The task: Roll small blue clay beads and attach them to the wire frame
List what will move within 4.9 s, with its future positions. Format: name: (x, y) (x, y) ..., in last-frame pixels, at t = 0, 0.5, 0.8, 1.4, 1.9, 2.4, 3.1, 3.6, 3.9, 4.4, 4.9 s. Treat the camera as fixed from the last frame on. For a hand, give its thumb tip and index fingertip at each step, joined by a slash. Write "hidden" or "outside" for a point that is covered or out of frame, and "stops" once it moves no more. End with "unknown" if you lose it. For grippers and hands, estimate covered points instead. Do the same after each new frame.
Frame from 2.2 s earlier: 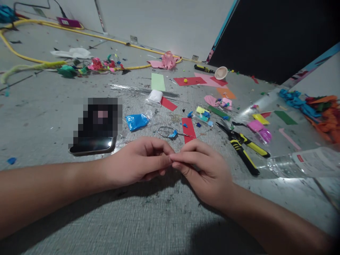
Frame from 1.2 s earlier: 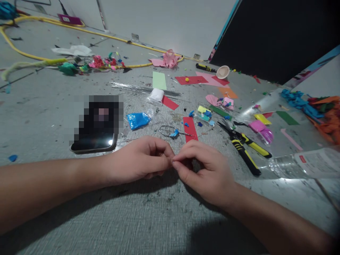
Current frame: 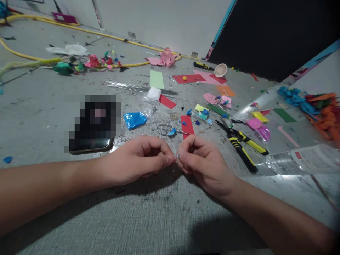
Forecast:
small light-blue clay bead: hidden hidden hidden (169, 136) (171, 140) stops
left hand: (176, 159)/(170, 166) (170, 161)/(172, 159) (171, 159)/(168, 163) (173, 140)/(170, 139) (175, 144)/(173, 144) (175, 144)/(171, 144) (174, 148)/(169, 144) (174, 147)/(170, 142) (174, 148)/(169, 142) stops
right hand: (177, 154)/(185, 157) (180, 142)/(181, 151) (175, 149)/(172, 153) (188, 147)/(177, 143) (188, 160)/(174, 148) (185, 161)/(173, 152) (181, 161)/(171, 148) (179, 171)/(167, 145) (178, 172)/(168, 144) (177, 176)/(167, 144) (170, 188)/(164, 138)

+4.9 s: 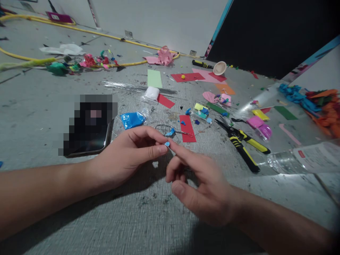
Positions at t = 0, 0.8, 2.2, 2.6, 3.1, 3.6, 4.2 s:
small whitish clay piece: (155, 164) (155, 164) hidden (171, 151) stops
right hand: (168, 193)/(160, 139) (171, 182)/(161, 143) (182, 148)/(180, 156) (176, 157)/(170, 156) (174, 158)/(166, 158) (176, 158)/(167, 160) (184, 147)/(180, 155)

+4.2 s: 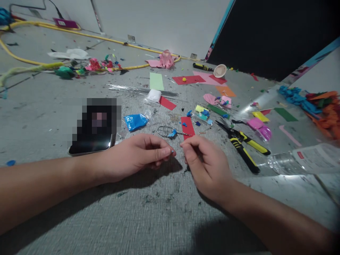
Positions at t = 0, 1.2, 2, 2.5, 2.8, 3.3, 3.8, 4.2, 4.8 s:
small whitish clay piece: (173, 152) (164, 143) (170, 162) hidden hidden hidden hidden hidden hidden
left hand: (179, 152)/(171, 163) (163, 143)/(162, 142) (178, 163)/(170, 171) (172, 169)/(166, 172) (170, 170)/(163, 175) (169, 159)/(166, 164) (169, 150)/(168, 148) (169, 150)/(169, 152) (171, 151)/(171, 152)
right hand: (186, 148)/(182, 155) (175, 154)/(173, 157) (176, 166)/(168, 163) (171, 167)/(167, 166) (167, 170)/(168, 167) (177, 156)/(174, 154) (175, 154)/(174, 157) (178, 153)/(174, 155) (179, 151)/(178, 155)

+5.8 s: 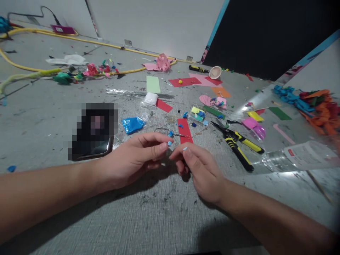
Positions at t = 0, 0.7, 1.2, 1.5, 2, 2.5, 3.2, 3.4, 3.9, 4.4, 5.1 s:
small light-blue clay bead: (169, 143) (175, 150) (175, 150) (175, 152) (175, 153) (175, 152) (166, 159) (164, 158) (160, 156) stops
left hand: (174, 147)/(170, 145) (177, 153)/(178, 151) (178, 152)/(178, 151) (178, 155)/(177, 153) (178, 160)/(176, 153) (177, 157)/(179, 152) (165, 158)/(172, 163) (162, 155)/(169, 160) (152, 148)/(159, 146) (164, 146)/(165, 152) (171, 159)/(171, 170)
right hand: (183, 150)/(173, 166) (177, 153)/(178, 175) (176, 153)/(175, 174) (176, 153)/(177, 175) (174, 155)/(173, 174) (174, 157)/(174, 176) (181, 152)/(178, 164) (181, 150)/(177, 161) (179, 149)/(177, 159) (175, 155)/(172, 153) (174, 160)/(169, 162)

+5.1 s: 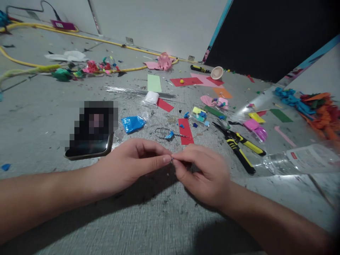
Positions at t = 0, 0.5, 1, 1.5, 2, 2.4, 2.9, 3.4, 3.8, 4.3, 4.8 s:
left hand: (172, 160)/(172, 171) (171, 160)/(169, 173) (158, 143)/(154, 149) (153, 144)/(156, 147) (162, 151)/(166, 155) (167, 157)/(163, 168) (153, 139)/(150, 144) (153, 146)/(155, 148) (154, 143)/(154, 146) (156, 144)/(154, 148) (159, 144)/(156, 145)
right hand: (175, 162)/(170, 164) (174, 161)/(168, 165) (185, 152)/(185, 159) (173, 154)/(170, 156) (170, 157)/(168, 158) (171, 161)/(166, 161) (179, 152)/(176, 155) (171, 157)/(173, 160) (175, 154)/(168, 154) (172, 155)/(167, 160) (175, 151)/(170, 156)

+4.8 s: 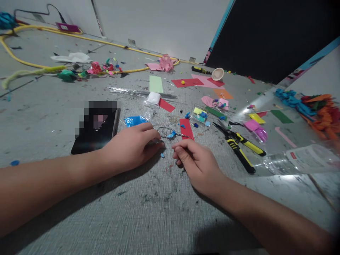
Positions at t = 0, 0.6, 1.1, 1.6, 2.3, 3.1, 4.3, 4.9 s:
small light-blue clay bead: (162, 155) hidden hidden hidden hidden hidden hidden (172, 148)
left hand: (161, 143)/(158, 144) (174, 167)/(169, 171) (176, 165)/(167, 169) (170, 171)/(159, 174) (165, 154)/(163, 160) (165, 153)/(168, 156) (172, 150)/(173, 154) (175, 152)/(172, 155)
right hand: (176, 150)/(171, 154) (173, 167)/(162, 164) (174, 164)/(165, 163) (165, 168)/(169, 166) (180, 141)/(179, 147) (175, 146)/(177, 152) (179, 166)/(166, 153) (178, 160)/(169, 150)

